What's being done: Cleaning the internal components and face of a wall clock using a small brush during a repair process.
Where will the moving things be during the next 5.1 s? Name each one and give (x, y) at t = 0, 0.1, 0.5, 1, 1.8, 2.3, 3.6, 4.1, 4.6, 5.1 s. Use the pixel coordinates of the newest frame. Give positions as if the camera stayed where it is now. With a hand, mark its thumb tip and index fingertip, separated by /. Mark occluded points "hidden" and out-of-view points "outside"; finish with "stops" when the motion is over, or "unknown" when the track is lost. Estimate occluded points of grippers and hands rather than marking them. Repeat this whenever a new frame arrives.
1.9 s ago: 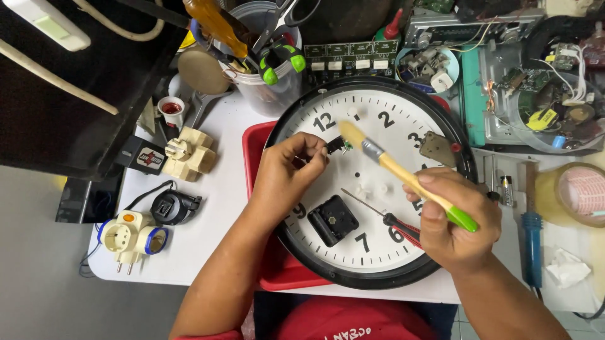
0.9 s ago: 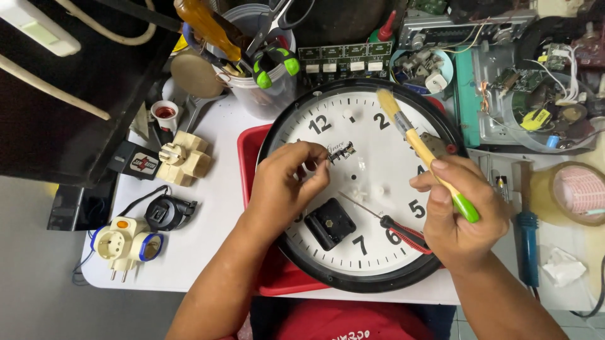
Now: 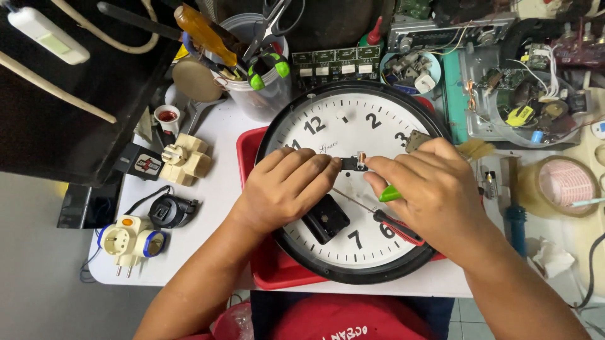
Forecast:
wooden paintbrush with green-tipped handle: (437, 168) (436, 168) (437, 169) (442, 167) (443, 162) (447, 165) (402, 169) (410, 161) (425, 159) (433, 171)
small black clock circuit module with copper coil: (353, 163) (352, 162) (357, 156) (355, 162) (347, 150) (337, 141) stops
left hand: (331, 166)/(336, 164) (331, 166)/(336, 163) (325, 152)/(324, 141) (339, 167)/(343, 170) (331, 161)/(333, 163) (323, 154)/(323, 157) (326, 156)/(326, 159) (322, 157)/(326, 158) (322, 158)/(325, 160) (319, 154)/(320, 156)
right hand: (367, 169)/(372, 168) (368, 162)/(373, 173) (380, 154)/(378, 167) (377, 163)/(374, 168) (376, 166)/(380, 152) (467, 173)/(472, 161) (422, 174)/(415, 166) (429, 163)/(422, 157) (443, 157)/(437, 153) (411, 154)/(412, 158)

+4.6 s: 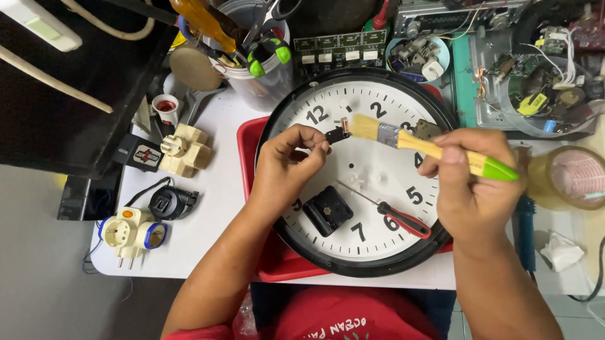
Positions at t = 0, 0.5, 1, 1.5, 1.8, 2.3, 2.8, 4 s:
wooden paintbrush with green-tipped handle: (431, 149) (440, 161) (430, 147) (432, 151) (450, 169) (427, 157) (427, 152) (430, 164)
small black clock circuit module with copper coil: (337, 133) (336, 133) (349, 145) (350, 146) (338, 139) stops
left hand: (324, 149)/(327, 150) (320, 145)/(322, 146) (333, 154)/(335, 156) (341, 155)/(337, 146) (330, 145)/(326, 145) (334, 144)/(331, 146) (334, 144)/(330, 146) (330, 143)/(327, 147)
right hand: (450, 147)/(444, 143) (417, 144)/(417, 148) (351, 154)/(371, 144) (351, 156)/(372, 148) (458, 190)/(436, 139) (470, 169)/(456, 154) (466, 161)/(456, 151) (452, 176)/(456, 164)

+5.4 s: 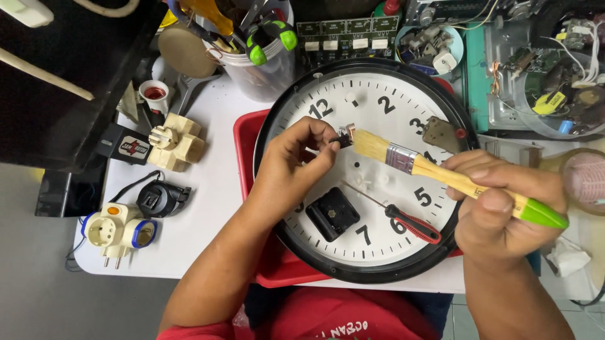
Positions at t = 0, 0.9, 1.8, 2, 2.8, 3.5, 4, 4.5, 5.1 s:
wooden paintbrush with green-tipped handle: (452, 178) (441, 172) (442, 171) (445, 171) (474, 161) (484, 150) (458, 144) (478, 137) (460, 143)
right hand: (493, 201)/(491, 176) (482, 186)/(470, 169) (476, 185)/(470, 170) (480, 182)/(475, 168) (519, 166)/(514, 147) (518, 142)/(509, 137) (485, 135)/(483, 134) (504, 130)/(501, 129) (483, 141)/(484, 133)

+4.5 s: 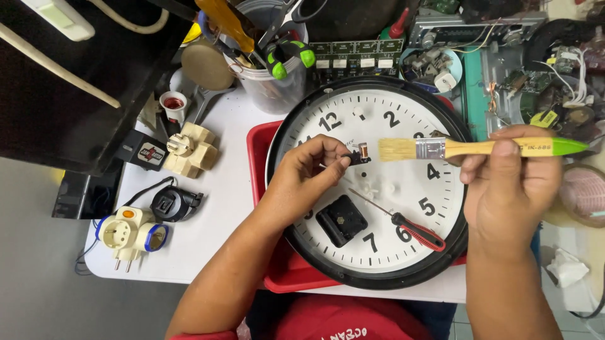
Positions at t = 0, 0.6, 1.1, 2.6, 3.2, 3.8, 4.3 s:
wooden paintbrush with green-tipped handle: (480, 148) (464, 153) (469, 147) (478, 149) (478, 149) (481, 149) (468, 155)
right hand: (505, 142)/(502, 141) (486, 151)/(486, 144) (491, 141)/(490, 140) (517, 144)/(503, 144) (516, 143)/(503, 145) (528, 142)/(508, 145) (516, 150)/(492, 147)

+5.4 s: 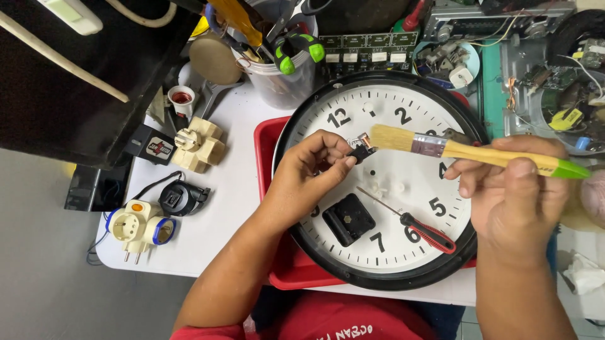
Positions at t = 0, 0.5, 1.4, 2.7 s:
wooden paintbrush with green-tipped handle: (475, 153) (494, 142) (487, 145) (474, 157)
right hand: (520, 162)/(502, 148) (547, 151)/(523, 141) (533, 148)/(512, 140) (515, 153)/(495, 150)

